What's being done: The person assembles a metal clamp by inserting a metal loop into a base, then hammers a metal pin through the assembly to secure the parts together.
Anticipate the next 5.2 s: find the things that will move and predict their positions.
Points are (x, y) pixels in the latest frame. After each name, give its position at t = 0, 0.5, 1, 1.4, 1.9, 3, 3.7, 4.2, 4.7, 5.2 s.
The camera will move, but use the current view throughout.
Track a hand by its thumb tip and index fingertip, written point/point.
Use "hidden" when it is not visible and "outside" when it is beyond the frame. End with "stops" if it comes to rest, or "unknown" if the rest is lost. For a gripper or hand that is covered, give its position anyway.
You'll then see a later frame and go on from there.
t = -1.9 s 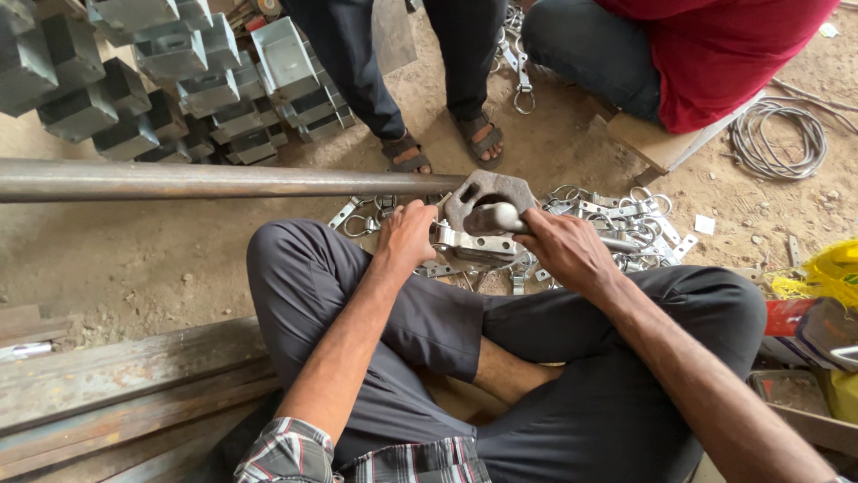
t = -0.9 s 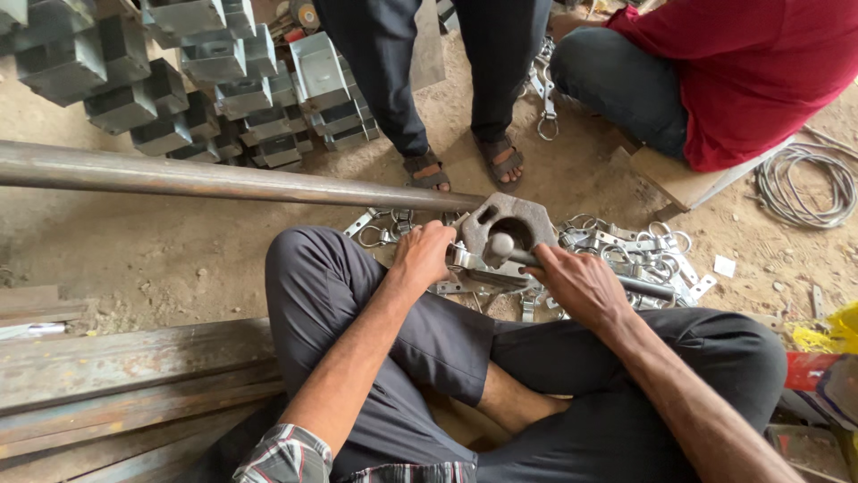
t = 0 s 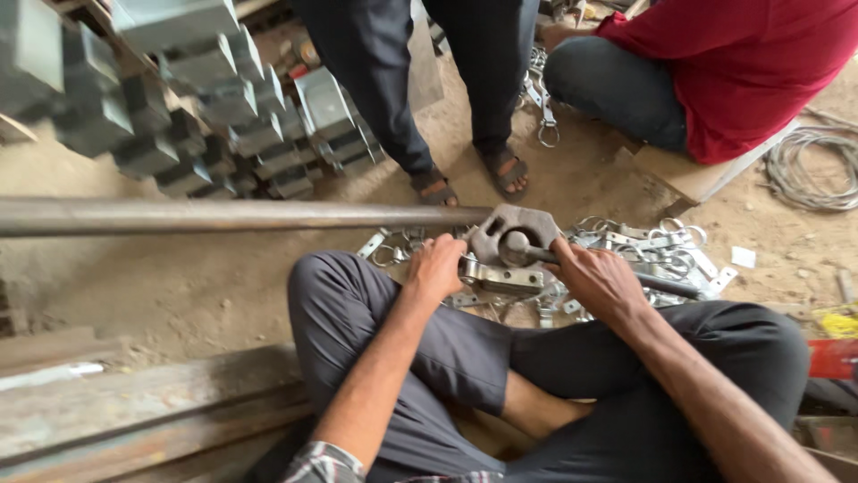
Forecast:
ball-peen hammer with metal handle: (568, 263) (567, 275) (564, 275) (565, 277) (563, 271) (549, 259) (545, 265) (555, 258) (577, 241) (566, 258)
silver metal strap clamp with ring: (499, 278) (497, 288) (502, 291) (509, 291) (513, 289) (516, 258) (511, 259) (494, 274) (489, 266) (488, 268)
left hand: (454, 274)/(457, 257) (459, 288)/(460, 265) (470, 300)/(471, 278) (483, 309)/(486, 281) (494, 308)/(498, 284) (497, 291)/(495, 285) (487, 292)/(486, 282) (453, 283)/(462, 253) (444, 281)/(453, 249) (445, 271)/(456, 248)
right hand: (542, 263)/(561, 246) (543, 275)/(558, 258) (527, 297)/(534, 266) (537, 299)/(531, 267) (540, 297)/(540, 275) (555, 248)/(553, 224) (565, 240)/(566, 231) (554, 249)/(586, 283) (597, 229)/(592, 261) (586, 235)/(601, 270)

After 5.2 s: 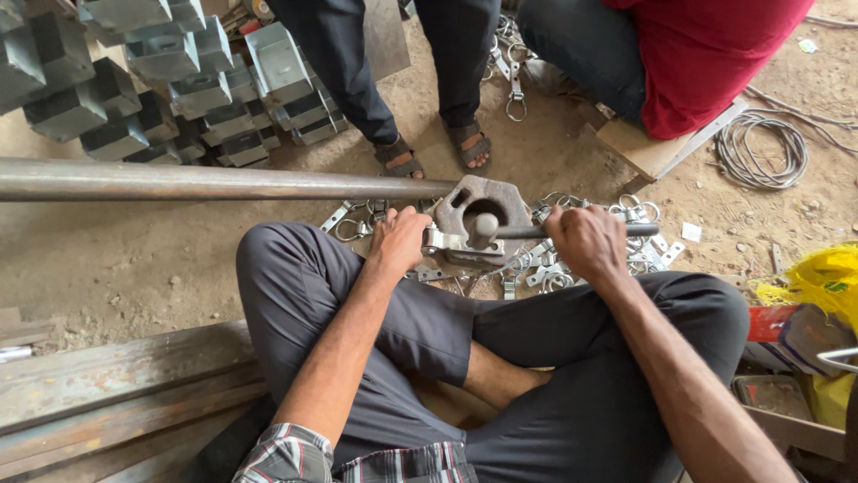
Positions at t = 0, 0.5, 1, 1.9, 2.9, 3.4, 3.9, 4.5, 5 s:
ball-peen hammer with metal handle: (536, 232) (541, 239) (546, 238) (554, 221) (548, 252) stops
silver metal strap clamp with ring: (459, 244) (458, 246) (459, 245) (458, 244) (463, 263) stops
left hand: (415, 248)/(427, 224) (414, 249)/(427, 224) (412, 249)/(427, 224) (412, 249)/(423, 227) (420, 272)/(426, 246) (419, 272)/(424, 247) (414, 265)/(424, 246) (437, 202)/(455, 175) (450, 280)/(448, 205)
right hand: (557, 209)/(571, 245) (549, 218)/(568, 250) (556, 217)/(573, 248) (578, 203)/(582, 233) (555, 234)/(571, 261) stops

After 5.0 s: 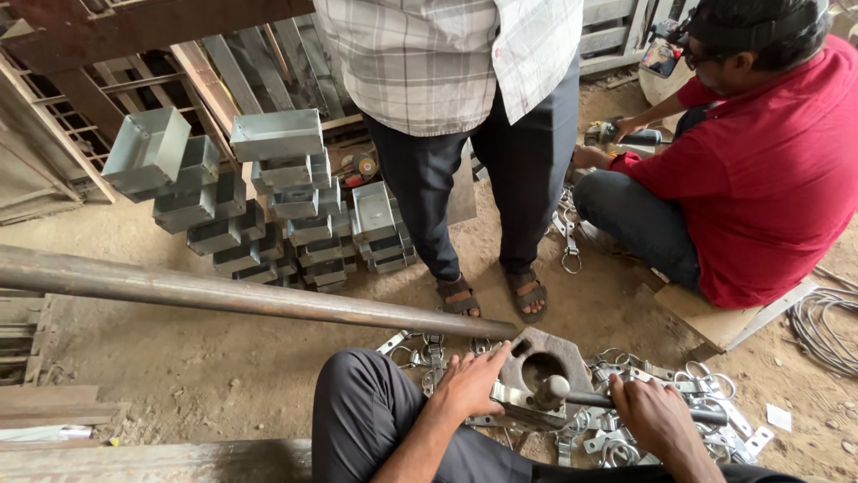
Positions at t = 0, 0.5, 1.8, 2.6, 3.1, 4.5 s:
left hand: (502, 417)/(505, 338) (485, 408)/(472, 368) (477, 408)/(477, 375) (481, 412)/(476, 379) (480, 413)/(478, 372) (481, 410)/(478, 369)

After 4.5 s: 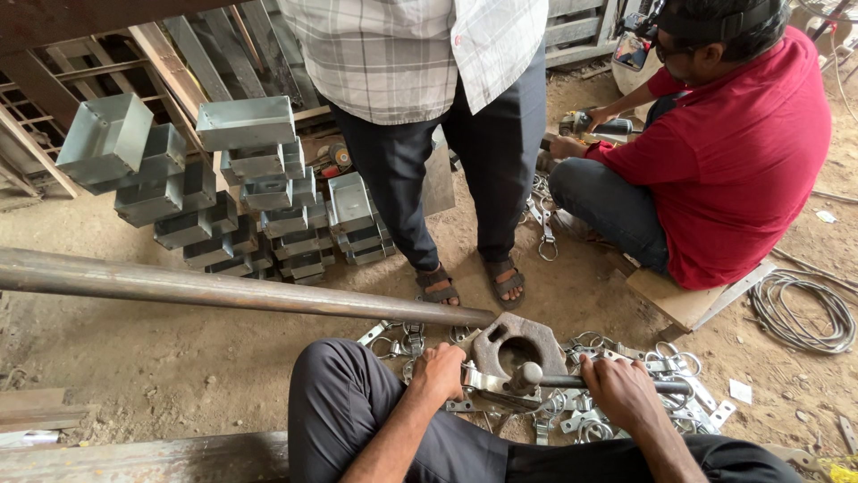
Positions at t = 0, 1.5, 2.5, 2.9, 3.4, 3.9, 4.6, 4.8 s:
left hand: (461, 401)/(458, 360) (460, 387)/(459, 362) (448, 385)/(460, 348) (449, 382)/(456, 360) (452, 396)/(451, 370) (447, 400)/(452, 372) (459, 380)/(456, 360) (449, 383)/(453, 364)
right hand: (582, 363)/(600, 394) (576, 356)/(593, 384) (590, 354)/(599, 383) (579, 357)/(598, 383) (564, 374)/(584, 398) (554, 379)/(569, 402) (557, 375)/(572, 391) (557, 374)/(576, 400)

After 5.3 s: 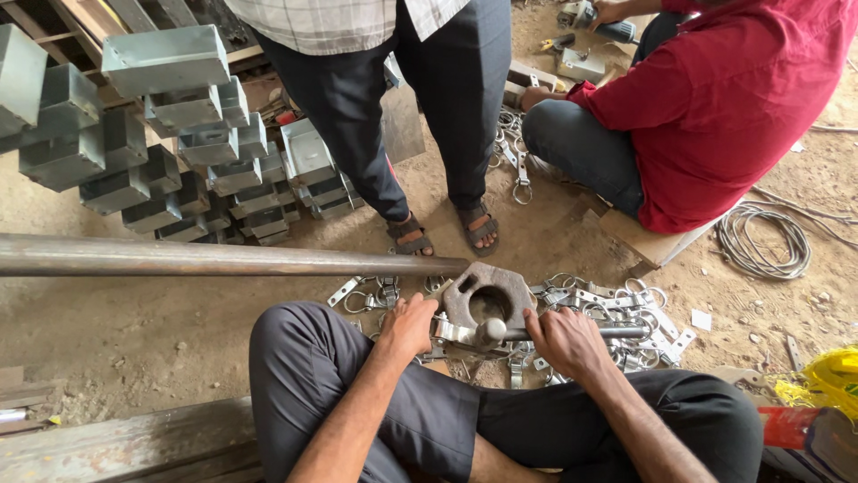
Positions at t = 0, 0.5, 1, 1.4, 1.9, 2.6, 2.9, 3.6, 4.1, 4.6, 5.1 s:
ball-peen hammer with metal handle: (542, 334) (542, 337) (540, 335) (541, 336) (542, 336) (575, 296) (547, 324) (547, 331) (544, 332) (541, 332) (548, 322)
left hand: (421, 343)/(428, 316) (420, 340)/(428, 315) (421, 340)/(429, 315) (422, 339)/(430, 315) (423, 340)/(430, 315) (424, 345)/(431, 303) (422, 342)/(432, 299) (427, 336)/(430, 309) stops
right hand: (529, 313)/(550, 345) (521, 316)/(549, 349) (527, 319)/(553, 346) (523, 315)/(552, 348) (527, 321)/(548, 341) (583, 288)/(573, 312) (544, 308)/(559, 336) (541, 313)/(558, 340) (535, 314)/(555, 342) (535, 311)/(550, 344) (541, 303)/(545, 333)

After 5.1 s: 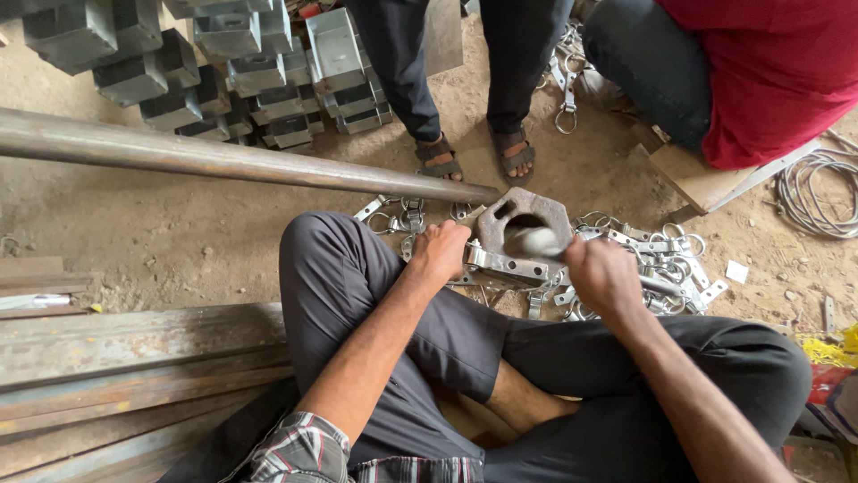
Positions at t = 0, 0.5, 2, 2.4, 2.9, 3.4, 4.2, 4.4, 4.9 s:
ball-peen hammer with metal handle: (585, 259) (586, 244) (592, 255) (595, 253) (595, 250) (601, 250) (612, 241) (589, 265) (609, 244)
silver metal strap clamp with ring: (504, 264) (505, 266) (501, 261) (505, 258) (508, 249) (498, 253) (488, 262) stops
left hand: (451, 269)/(458, 244) (452, 273)/(458, 246) (456, 250)/(460, 236) (448, 234)/(464, 230) (464, 236)/(459, 225) (451, 276)/(455, 236) (435, 268)/(445, 243) (436, 259)/(446, 238) (439, 262)/(444, 234)
right hand: (580, 240)/(580, 271) (591, 233)/(580, 263) (596, 233)/(601, 268) (597, 233)/(601, 267) (599, 230)/(604, 265) (605, 230)/(608, 261) (621, 226)/(607, 252) (586, 247)/(599, 276) (605, 244)/(612, 245)

